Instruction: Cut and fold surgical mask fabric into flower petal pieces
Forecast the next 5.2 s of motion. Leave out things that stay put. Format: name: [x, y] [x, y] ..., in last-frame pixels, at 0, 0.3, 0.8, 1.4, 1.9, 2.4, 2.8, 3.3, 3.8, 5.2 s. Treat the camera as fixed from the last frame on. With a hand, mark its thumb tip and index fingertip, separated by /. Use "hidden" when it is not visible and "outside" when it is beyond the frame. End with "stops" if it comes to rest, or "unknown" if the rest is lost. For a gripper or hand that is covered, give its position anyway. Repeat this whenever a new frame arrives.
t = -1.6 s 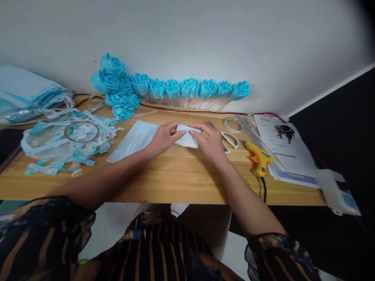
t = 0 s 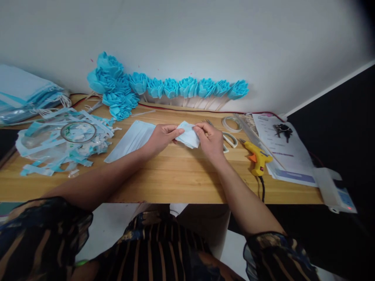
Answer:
left hand: [187, 130]/[183, 137] [182, 124]/[181, 131] [185, 126]/[182, 134] [187, 130]/[183, 138] [186, 129]/[183, 136] [185, 125]/[184, 132] [184, 127]/[182, 133] [182, 125]/[181, 131] [183, 121]/[183, 135] [184, 138]/[183, 131]
right hand: [195, 126]/[192, 130] [208, 120]/[205, 121] [190, 131]/[188, 132] [192, 130]/[192, 131] [195, 128]/[194, 131] [193, 128]/[190, 131] [192, 129]/[189, 129] [193, 128]/[190, 130] [191, 130]/[188, 130] [189, 138]/[184, 126]

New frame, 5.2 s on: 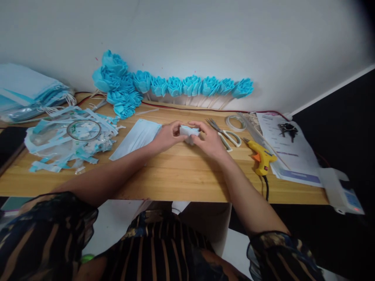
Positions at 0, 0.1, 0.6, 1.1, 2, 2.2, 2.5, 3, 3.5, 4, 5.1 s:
small stack of cut mask fabric pieces: [189, 133] [188, 135] [188, 135] [191, 134] [202, 147] [198, 145] [195, 146] [199, 147] stops
light blue pleated mask sheet: [137, 139] [137, 139] [137, 139] [137, 139] [137, 139] [137, 139] [137, 139] [140, 141] [133, 136] [187, 114] [190, 134]
left hand: [188, 137]/[186, 130] [186, 138]/[187, 132] [188, 132]/[186, 132] [190, 139]/[188, 136] [189, 154]/[197, 153] [188, 157]/[199, 155] [154, 140]/[156, 139] [147, 140]/[142, 139] [139, 126]/[137, 131] [175, 108]/[172, 95] [185, 126]/[178, 134]
right hand: [192, 137]/[188, 125] [190, 140]/[186, 126] [190, 136]/[188, 123] [198, 127]/[196, 119] [209, 141]/[203, 134] [202, 147]/[197, 144] [202, 148]/[197, 144] [219, 144]/[211, 134] [175, 133]/[169, 126] [191, 115]/[190, 111] [204, 115]/[203, 118]

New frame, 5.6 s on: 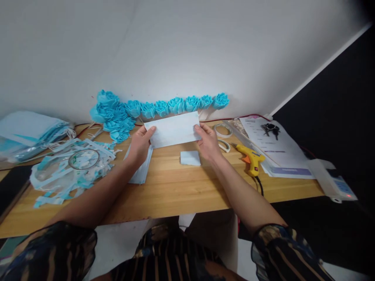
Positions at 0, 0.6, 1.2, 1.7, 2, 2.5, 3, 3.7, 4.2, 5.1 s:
small stack of cut mask fabric pieces: [190, 158] [190, 158] [190, 158] [190, 158] [190, 158] [190, 158] [190, 158] [190, 158] [189, 159] [175, 150]
light blue pleated mask sheet: [173, 130] [175, 133] [185, 123] [186, 123] [188, 122] [186, 122] [174, 139] [167, 135] [160, 145] [157, 145]
left hand: [158, 128]/[159, 125] [145, 120]/[161, 126] [153, 124]/[162, 129] [160, 129]/[159, 137] [155, 126]/[155, 133] [155, 124]/[162, 141] [148, 120]/[164, 129] [166, 139]/[165, 138] [160, 139]/[159, 127] [177, 147]/[175, 141]
right hand: [195, 126]/[194, 127] [196, 127]/[196, 136] [208, 121]/[204, 128] [208, 120]/[205, 129] [212, 119]/[210, 130] [210, 120]/[205, 128] [195, 127]/[194, 137] [187, 140]/[189, 144] [194, 155]/[192, 156] [179, 147]/[184, 151]

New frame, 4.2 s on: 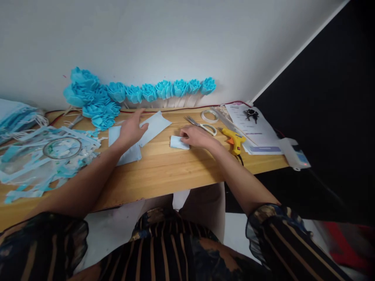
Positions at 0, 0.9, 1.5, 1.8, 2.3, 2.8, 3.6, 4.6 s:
small stack of cut mask fabric pieces: [180, 142] [167, 131] [171, 133] [172, 133] [170, 132] [170, 133] [171, 131] [169, 129]
left hand: [150, 124]/[148, 111] [168, 130]/[165, 124] [170, 132]/[169, 116] [171, 131]/[167, 137] [167, 129]/[168, 131] [167, 131]/[169, 132] [167, 129]/[168, 131] [160, 119]/[158, 131]
right hand: [185, 139]/[183, 139] [170, 129]/[175, 134] [176, 128]/[176, 128] [178, 126]/[177, 127] [176, 131]/[176, 130] [178, 127]/[177, 129] [176, 127]/[180, 131] [176, 128]/[180, 130]

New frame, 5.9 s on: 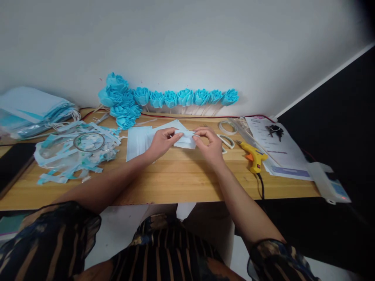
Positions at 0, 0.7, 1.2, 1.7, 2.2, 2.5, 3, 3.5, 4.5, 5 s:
small stack of cut mask fabric pieces: [185, 140] [186, 142] [190, 138] [186, 137] [181, 131] [180, 132] [187, 136] [197, 153] stops
left hand: [184, 134]/[181, 139] [188, 142]/[178, 147] [192, 146]/[184, 152] [185, 135]/[184, 133] [178, 127]/[175, 129] [178, 128]/[175, 129] [184, 140]/[181, 142] [191, 157]/[183, 162] [193, 163]/[198, 161] [166, 137]/[166, 134]
right hand: [194, 136]/[194, 137] [190, 135]/[187, 138] [192, 130]/[192, 132] [185, 132]/[185, 135] [181, 138]/[181, 126] [191, 131]/[186, 119] [192, 127]/[192, 130] [198, 147]/[201, 152] unknown

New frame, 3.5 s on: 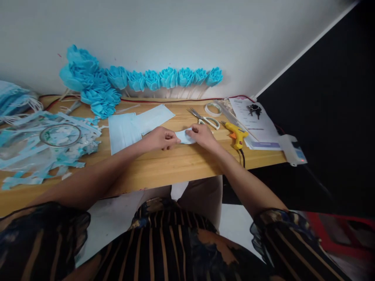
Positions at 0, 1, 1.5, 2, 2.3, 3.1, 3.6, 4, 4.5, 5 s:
light blue pleated mask sheet: [152, 120] [152, 120] [154, 120] [155, 118] [171, 110] [170, 103] [170, 103] [171, 102] [169, 99] [168, 98]
left hand: [180, 141]/[173, 146] [182, 147]/[187, 144] [152, 123]/[152, 121] [150, 116]/[151, 118] [158, 112]/[159, 113] [157, 107]/[153, 100] [154, 103]/[154, 99] [156, 107]/[154, 98] [151, 100]/[154, 102] [155, 105]/[153, 99]

